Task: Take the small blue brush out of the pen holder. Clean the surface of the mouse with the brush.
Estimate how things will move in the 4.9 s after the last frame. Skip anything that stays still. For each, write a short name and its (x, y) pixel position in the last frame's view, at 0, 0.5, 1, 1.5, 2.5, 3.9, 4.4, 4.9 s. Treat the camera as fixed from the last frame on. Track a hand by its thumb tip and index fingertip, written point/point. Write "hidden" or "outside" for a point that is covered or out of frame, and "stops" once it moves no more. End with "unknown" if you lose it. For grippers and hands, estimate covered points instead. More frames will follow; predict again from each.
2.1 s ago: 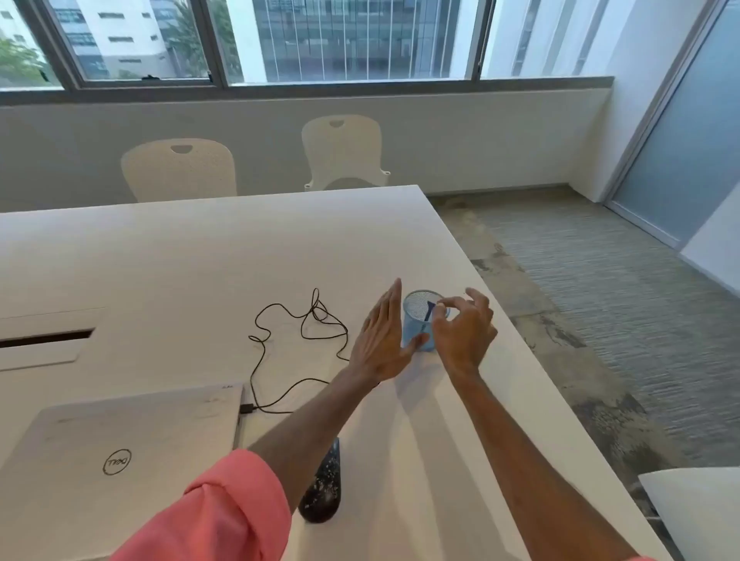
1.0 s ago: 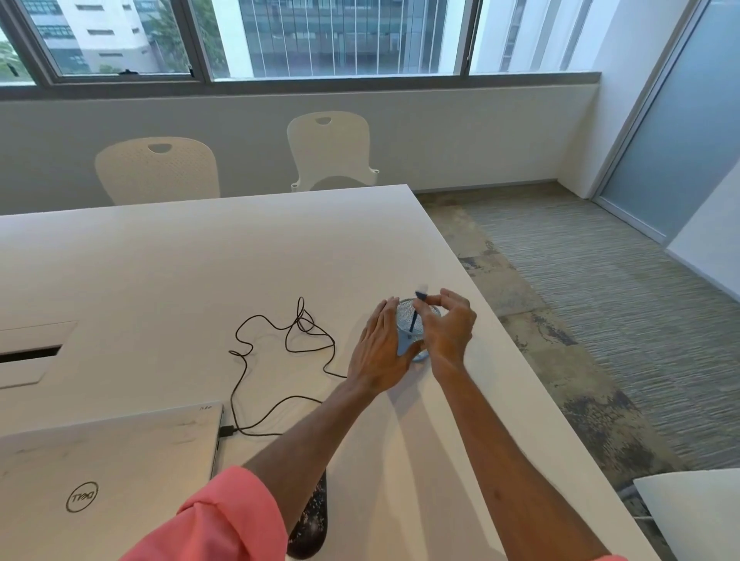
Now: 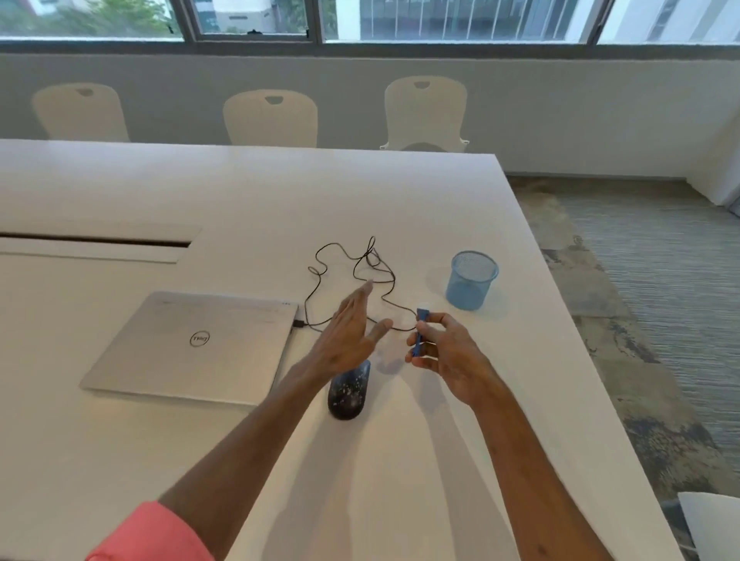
small blue brush: (420, 331) (392, 341) (390, 344) (389, 352) (408, 497) outside outside outside
black wired mouse: (349, 389) (349, 389) (345, 388) (344, 387) outside outside outside outside
left hand: (389, 321)/(369, 281) (347, 421)/(336, 331) (355, 431)/(345, 339) (356, 425)/(348, 345) outside/(342, 476) outside outside outside
right hand: (418, 324)/(416, 319) (395, 349)/(390, 352) (394, 353)/(395, 353) (392, 356)/(396, 355) (427, 500)/(414, 514) outside outside outside

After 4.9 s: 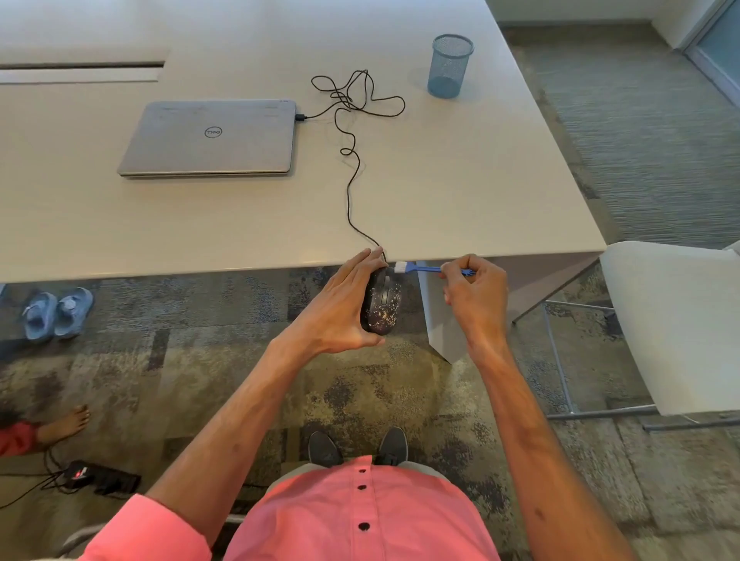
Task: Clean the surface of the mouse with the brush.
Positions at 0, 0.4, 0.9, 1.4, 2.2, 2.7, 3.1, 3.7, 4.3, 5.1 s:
small blue brush: (434, 270) (433, 284) (427, 289) (428, 283) (440, 282) (442, 285) (427, 285) (425, 287) (422, 299) (446, 293)
black wired mouse: (382, 300) (380, 303) (384, 304) (384, 295) (381, 287) (386, 284) stops
left hand: (391, 340)/(380, 256) (393, 343)/(377, 258) (392, 343)/(383, 262) (393, 335)/(382, 250) (392, 326)/(378, 245) (400, 324)/(381, 243) (401, 319)/(381, 239) stops
right hand: (448, 266)/(441, 277) (445, 278)/(439, 287) (440, 284)/(434, 293) (441, 279)/(436, 289) (450, 277)/(446, 285) (454, 278)/(450, 289) (439, 278)/(435, 291) (436, 278)/(434, 291) (432, 291)/(430, 303) (458, 289)/(454, 300)

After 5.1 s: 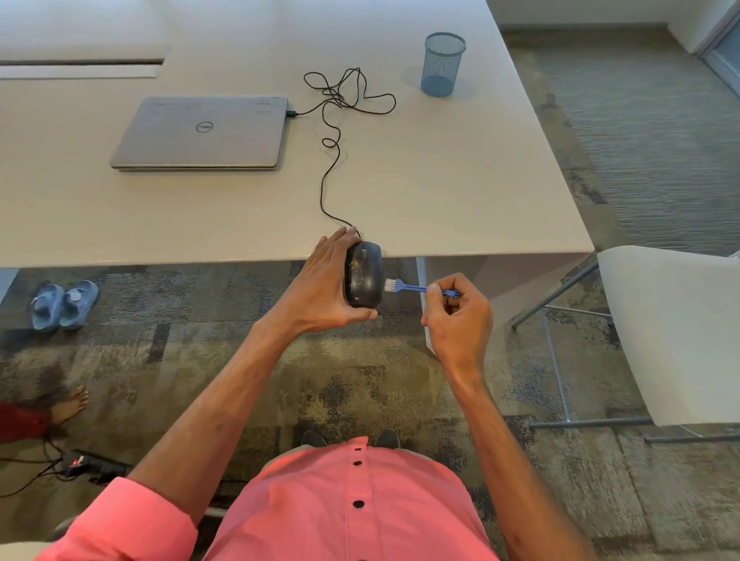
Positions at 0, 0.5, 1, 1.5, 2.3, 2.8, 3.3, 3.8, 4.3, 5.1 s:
small blue brush: (421, 289) (425, 287) (376, 303) (381, 290) (372, 295) (372, 275) (367, 270) (346, 281) (344, 285) (353, 246)
black wired mouse: (364, 274) (366, 273) (365, 271) (361, 269) (354, 261) (359, 266) (352, 265) (347, 261) (349, 263) (351, 268)
left hand: (381, 313)/(356, 234) (383, 312)/(358, 233) (384, 306)/(357, 234) (376, 306)/(348, 232) (368, 299)/(340, 231) (377, 292)/(350, 225) (365, 296)/(340, 224) (368, 291)/(335, 221) (372, 294)/(341, 222) (365, 296)/(340, 224)
right hand: (433, 285)/(428, 296) (436, 279)/(434, 292) (381, 303)/(383, 309) (388, 286)/(390, 297) (377, 288)/(380, 299) (380, 275)/(382, 285) (375, 269)/(376, 272) (360, 277)/(354, 278) (360, 285)/(354, 292) (372, 249)/(364, 253)

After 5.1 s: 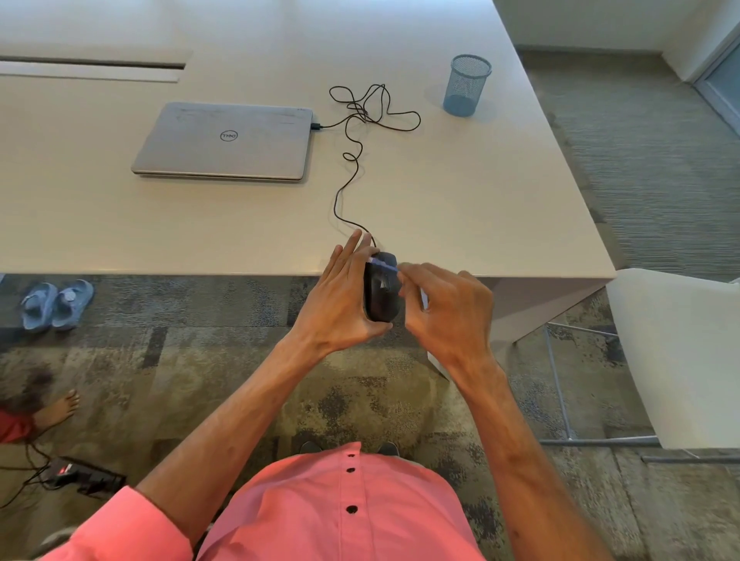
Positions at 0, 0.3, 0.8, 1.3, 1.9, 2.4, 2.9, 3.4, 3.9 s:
small blue brush: (392, 267) (393, 264) (402, 257) (406, 296) (406, 292) (404, 290) (396, 283) (381, 276) (395, 260)
black wired mouse: (382, 287) (379, 284) (377, 282) (376, 284) (372, 282) (372, 284) (374, 280) stops
left hand: (395, 317)/(372, 243) (394, 320)/(369, 239) (395, 320)/(366, 239) stops
right hand: (412, 272)/(402, 275) (409, 269)/(402, 277) (419, 257)/(410, 257) (418, 280)/(413, 294) (419, 274)/(410, 286) (417, 279)/(407, 288) (404, 273)/(401, 284) (401, 282)/(392, 274) (411, 258)/(399, 256)

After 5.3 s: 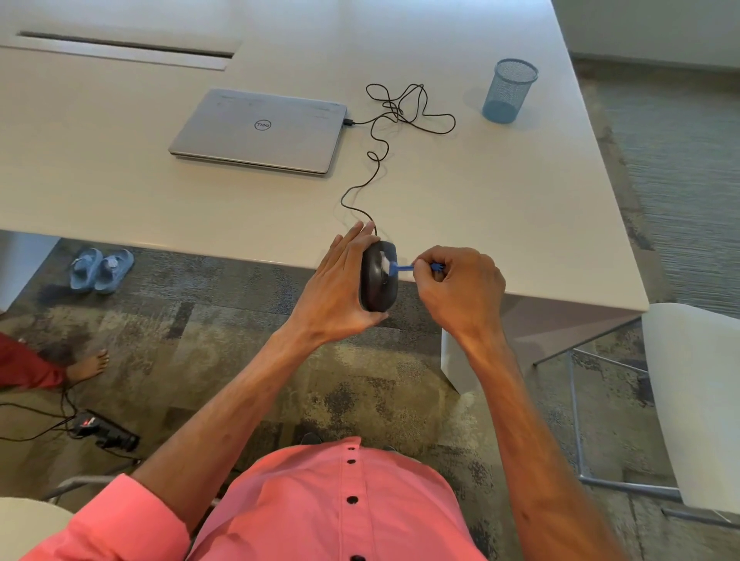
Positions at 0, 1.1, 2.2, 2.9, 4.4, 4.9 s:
small blue brush: (409, 268) (372, 304) (403, 290) (419, 260) (396, 265) (387, 291)
black wired mouse: (378, 276) (370, 269) (370, 278) stops
left hand: (394, 313)/(373, 232) (388, 305)/(360, 226) (385, 315)/(359, 225) (389, 320)/(360, 245) (380, 319)/(355, 236) (384, 321)/(361, 239)
right hand: (421, 260)/(410, 272) (385, 296)/(372, 301) (415, 284)/(407, 284) (431, 256)/(422, 256) (404, 257)/(398, 265) (395, 278)/(395, 290)

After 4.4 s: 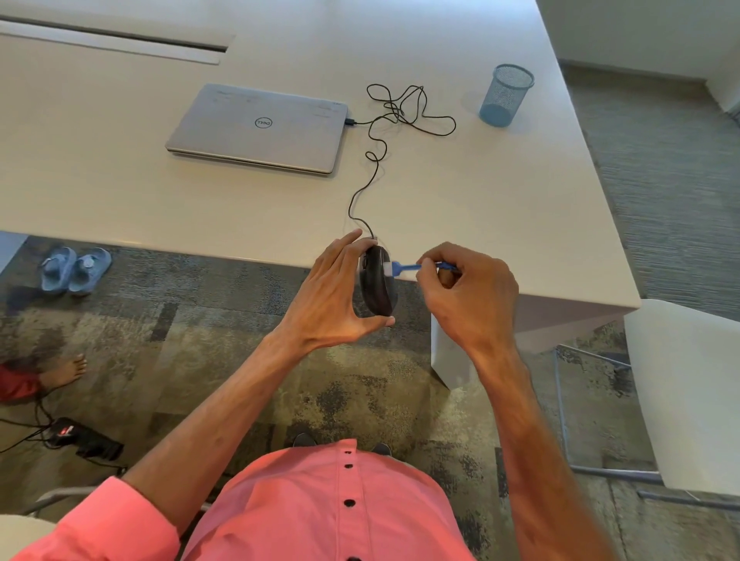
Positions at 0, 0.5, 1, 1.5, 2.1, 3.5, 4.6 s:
small blue brush: (416, 267) (406, 293) (406, 261) (397, 253) (402, 245) (411, 266) (433, 281)
black wired mouse: (377, 281) (380, 283) (376, 281) (374, 278) (372, 272) (379, 292) (375, 301)
left hand: (394, 319)/(368, 237) (398, 322)/(374, 240) (394, 322)/(368, 241) (391, 317)/(364, 235) (391, 311)/(363, 229) (390, 331)/(375, 251) (384, 342)/(373, 261)
right hand: (426, 259)/(417, 266) (416, 279)/(413, 291) (418, 261)/(407, 262) (417, 255)/(407, 250) (420, 244)/(408, 240) (433, 264)/(424, 270) (447, 273)/(437, 281)

